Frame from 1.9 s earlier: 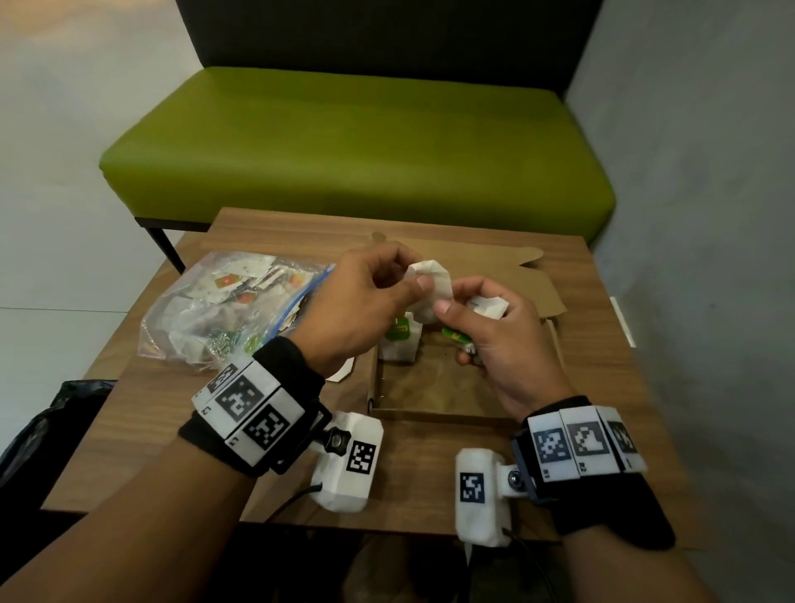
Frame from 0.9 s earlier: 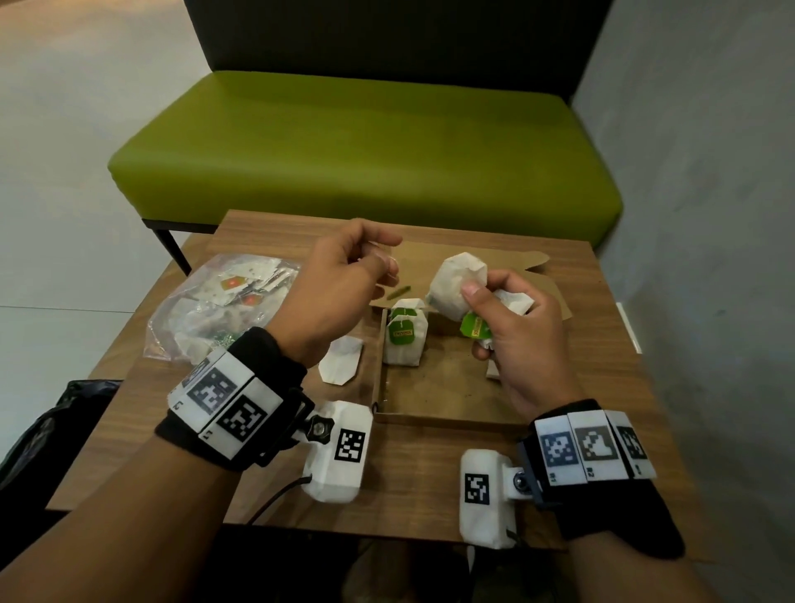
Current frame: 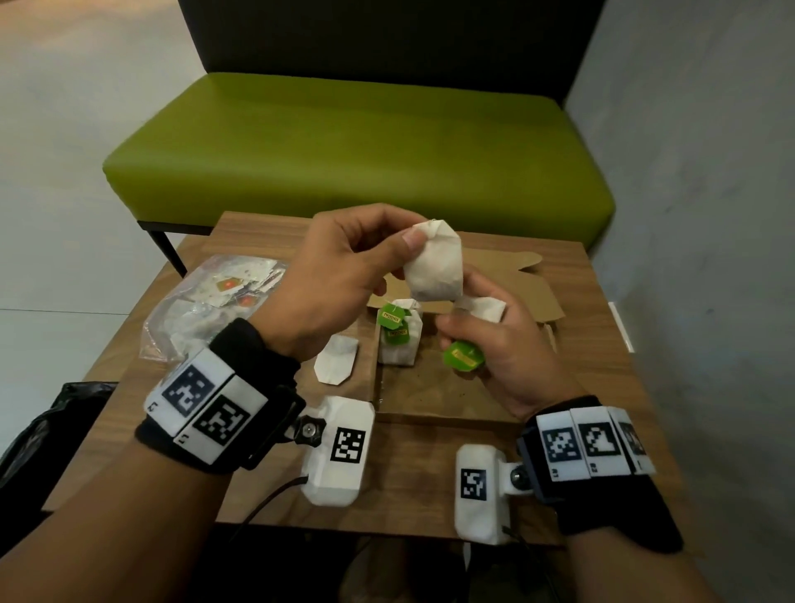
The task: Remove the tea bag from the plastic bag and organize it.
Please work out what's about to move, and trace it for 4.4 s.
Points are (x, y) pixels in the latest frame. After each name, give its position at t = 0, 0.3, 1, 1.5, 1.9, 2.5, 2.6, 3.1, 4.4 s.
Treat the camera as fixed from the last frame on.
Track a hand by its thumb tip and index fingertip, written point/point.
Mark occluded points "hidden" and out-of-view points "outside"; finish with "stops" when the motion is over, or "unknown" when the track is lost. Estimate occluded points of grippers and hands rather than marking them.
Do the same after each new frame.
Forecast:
white tea bag with green tag: (435, 261) (416, 244) (399, 294) (419, 318) (426, 309) (403, 278) (405, 280) (431, 284) (398, 288)
bunch of green-tagged tea bags: (479, 313) (462, 316) (469, 305) (487, 296) (488, 300) (471, 310) (475, 305) (482, 303) (467, 315)
left hand: (417, 236)/(431, 235) (395, 225)/(405, 220) (401, 267)/(412, 267) (420, 286)/(427, 307) (428, 292)/(431, 299) (391, 253)/(405, 258) (392, 254)/(407, 264) (438, 297)/(437, 255) (393, 259)/(401, 250)
right hand: (435, 314)/(425, 272) (418, 304)/(410, 304) (421, 291)/(414, 303) (440, 281)/(442, 292) (439, 285)/(439, 297) (424, 304)/(412, 297) (426, 295)/(417, 288) (431, 288)/(431, 302) (421, 317)/(424, 321)

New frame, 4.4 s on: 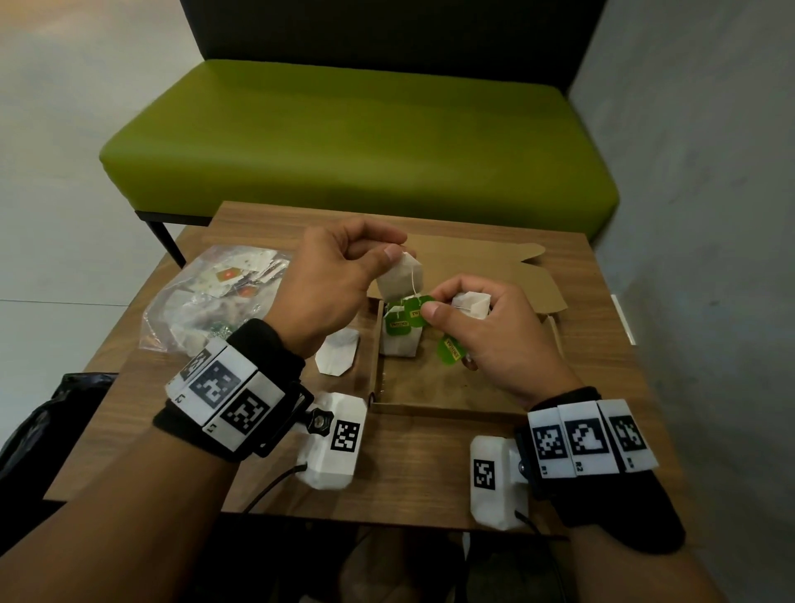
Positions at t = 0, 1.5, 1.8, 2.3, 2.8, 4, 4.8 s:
white tea bag with green tag: (400, 279) (405, 267) (415, 292) (430, 300) (396, 348) hidden (395, 337)
bunch of green-tagged tea bags: (471, 306) (476, 301) (483, 294) (486, 294) (443, 333) (474, 333) (477, 334)
white tea bag with green tag: hidden hidden hidden hidden hidden (462, 314) (434, 281)
left hand: (395, 249)/(403, 239) (403, 249)/(412, 256) (418, 266)/(427, 277) (419, 298)/(441, 289) (380, 315)/(364, 311) (463, 302)/(467, 284) (419, 255)/(430, 286)
right hand: (423, 308)/(426, 311) (428, 297)/(436, 302) (434, 284)/(436, 288) (435, 287)/(448, 288) (403, 340)/(412, 349) (488, 255)/(432, 286) (473, 263)/(433, 293)

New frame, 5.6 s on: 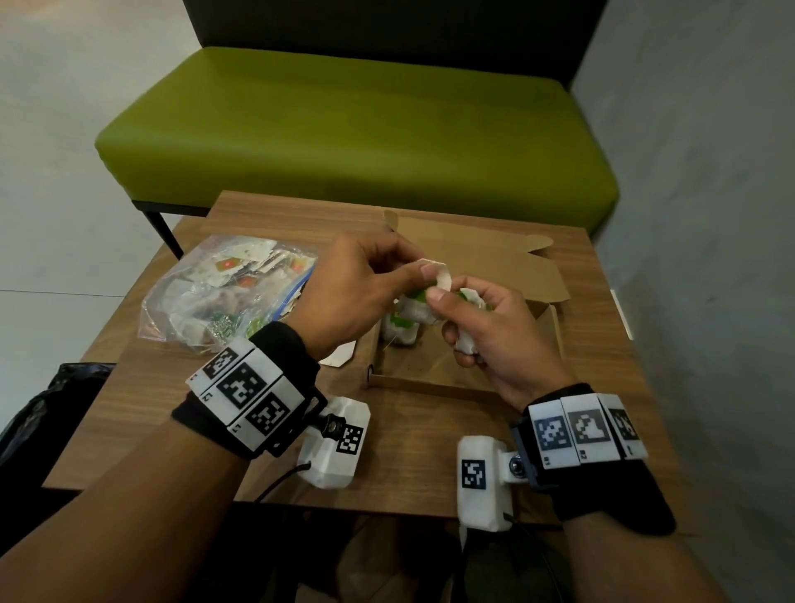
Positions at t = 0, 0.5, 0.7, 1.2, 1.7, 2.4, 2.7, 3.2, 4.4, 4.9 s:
bunch of green-tagged tea bags: (470, 318) (460, 310) (456, 311) (452, 326) (442, 323) (450, 322) (501, 307) hidden (588, 323) (595, 332)
white tea bag with green tag: (425, 291) (420, 290) (418, 294) (417, 327) (405, 335) stops
white tea bag with orange tag: (512, 332) (512, 332) (512, 332) (512, 332) (512, 332) (512, 332) (505, 333) (494, 334) (565, 297) (549, 306)
left hand: (434, 265)/(430, 270) (424, 285)/(414, 293) (414, 297)/(407, 295) (390, 295)/(373, 305) (384, 320)/(377, 306) (388, 320)/(379, 307) (387, 316)/(379, 306) (385, 320)/(378, 312) (560, 272)/(556, 280) (535, 283)/(536, 284)
right hand: (430, 293)/(431, 300) (421, 296)/(416, 297) (419, 301)/(413, 295) (418, 325)/(417, 323) (411, 327)/(413, 321) (419, 319)/(428, 320) (469, 292)/(477, 303) (490, 344)/(503, 326) (552, 298)/(550, 298) (560, 314)/(567, 313)

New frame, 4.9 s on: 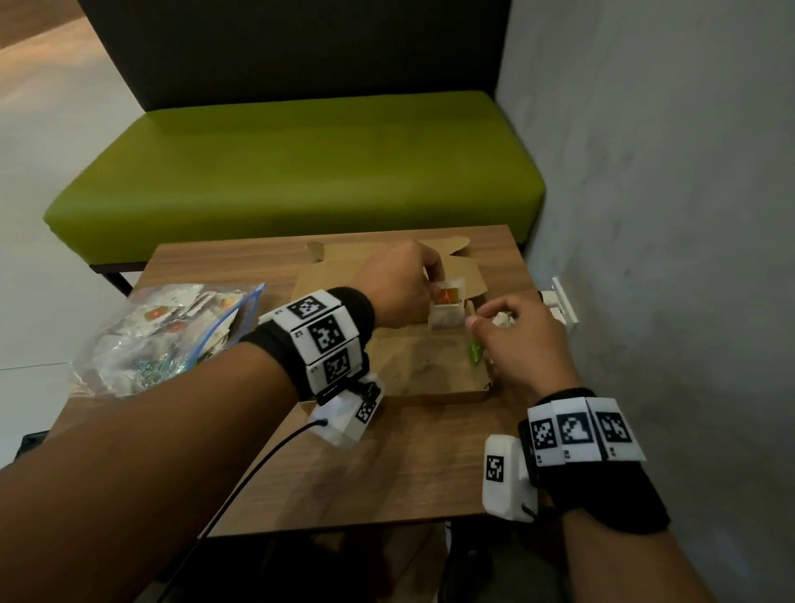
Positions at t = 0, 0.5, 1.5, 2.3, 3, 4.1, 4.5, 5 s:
bunch of green-tagged tea bags: (499, 322) (500, 332) (426, 332) hidden hidden (395, 333) (367, 347) (366, 331)
white tea bag with orange tag: (446, 305) (451, 317) hidden (418, 312) stops
white tea bag with green tag: hidden hidden (403, 315) (344, 275) (335, 301) (328, 301) (303, 263) (317, 288)
left hand: (437, 285)/(438, 287) (442, 296)/(438, 296) (383, 297)/(389, 298) (322, 259)/(330, 269) (330, 283)/(338, 282) (317, 275)/(324, 290) (290, 252)/(296, 259) (314, 274)/(315, 277)
right hand: (465, 310)/(473, 308) (467, 330)/(475, 321) (422, 256)/(379, 294) (351, 314)/(348, 305) (329, 313)/(328, 325) (357, 339)/(338, 304) (322, 339)/(318, 354) (325, 332)/(307, 324)

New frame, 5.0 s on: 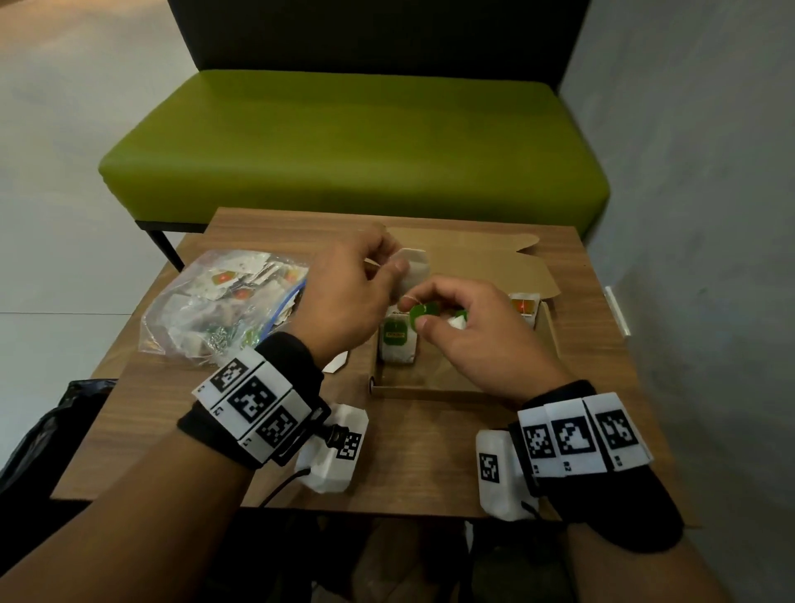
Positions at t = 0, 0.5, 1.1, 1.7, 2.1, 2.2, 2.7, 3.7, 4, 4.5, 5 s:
bunch of green-tagged tea bags: (457, 322) (492, 273) (501, 281) (488, 318) (467, 325) (461, 323) (452, 333) (447, 320) (445, 317) (439, 316) (477, 328)
white tea bag with green tag: (409, 271) (436, 293) (432, 307) (439, 287) (432, 279) (428, 277) (422, 299) (400, 339) stops
white tea bag with green tag: hidden hidden hidden hidden hidden hidden hidden hidden hidden (417, 294) (465, 270)
left hand: (405, 256)/(408, 260) (424, 284)/(439, 287) (436, 297)/(439, 304) (441, 278)/(438, 287) (433, 275)/(415, 270) (433, 273)/(425, 269) (422, 285)/(433, 286) (382, 333)/(379, 313) (373, 312)/(373, 303) (427, 291)/(422, 277) (468, 243)/(477, 248)
right hand: (412, 318)/(397, 308) (444, 254)/(443, 243) (457, 255)/(457, 243) (460, 262)/(458, 256) (440, 266)/(440, 265) (436, 264)/(441, 267) (431, 282)/(430, 285) (401, 316)/(417, 324) (475, 247)/(430, 285) (434, 255)/(403, 275) (483, 260)/(441, 271)

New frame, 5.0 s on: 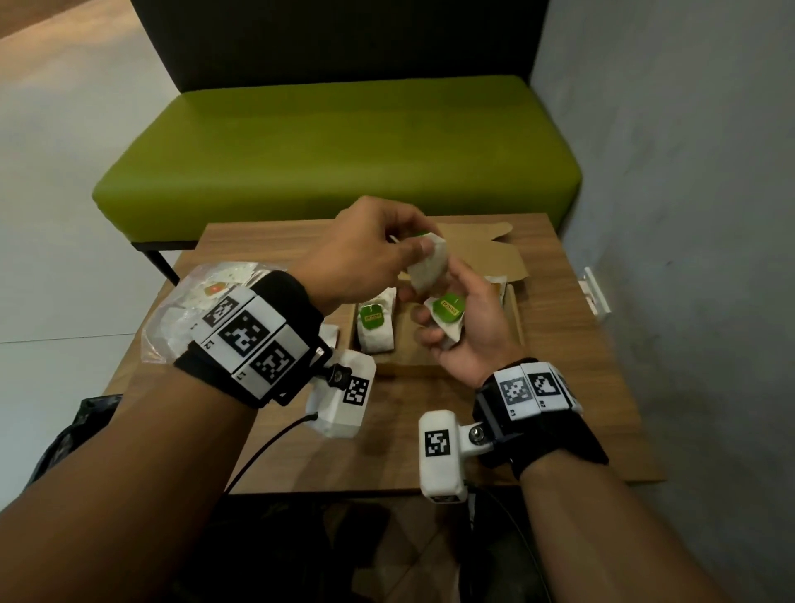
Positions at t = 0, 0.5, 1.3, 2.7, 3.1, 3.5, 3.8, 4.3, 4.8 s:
bunch of green-tagged tea bags: (447, 315) (449, 328) (437, 317) (422, 303) (416, 318) (437, 313) (430, 315) (431, 283) (425, 311)
white tea bag with green tag: (429, 262) (429, 296) (409, 278) (369, 243) (370, 261) (375, 290) (375, 288) (381, 280) (373, 303)
left hand: (429, 238)/(438, 242) (423, 277)/(438, 277) (403, 270)/(401, 267) (353, 216)/(358, 230) (368, 226)/(373, 245) (386, 265)/(379, 276) (381, 265)/(372, 274) (380, 260)/(382, 265) (376, 299)/(380, 287)
right hand: (447, 253)/(410, 266) (439, 272)/(403, 288) (414, 272)/(426, 270) (379, 284)/(372, 306) (398, 272)/(397, 307) (405, 284)/(392, 281) (397, 283)/(391, 278) (390, 270)/(403, 270) (382, 305)/(383, 315)

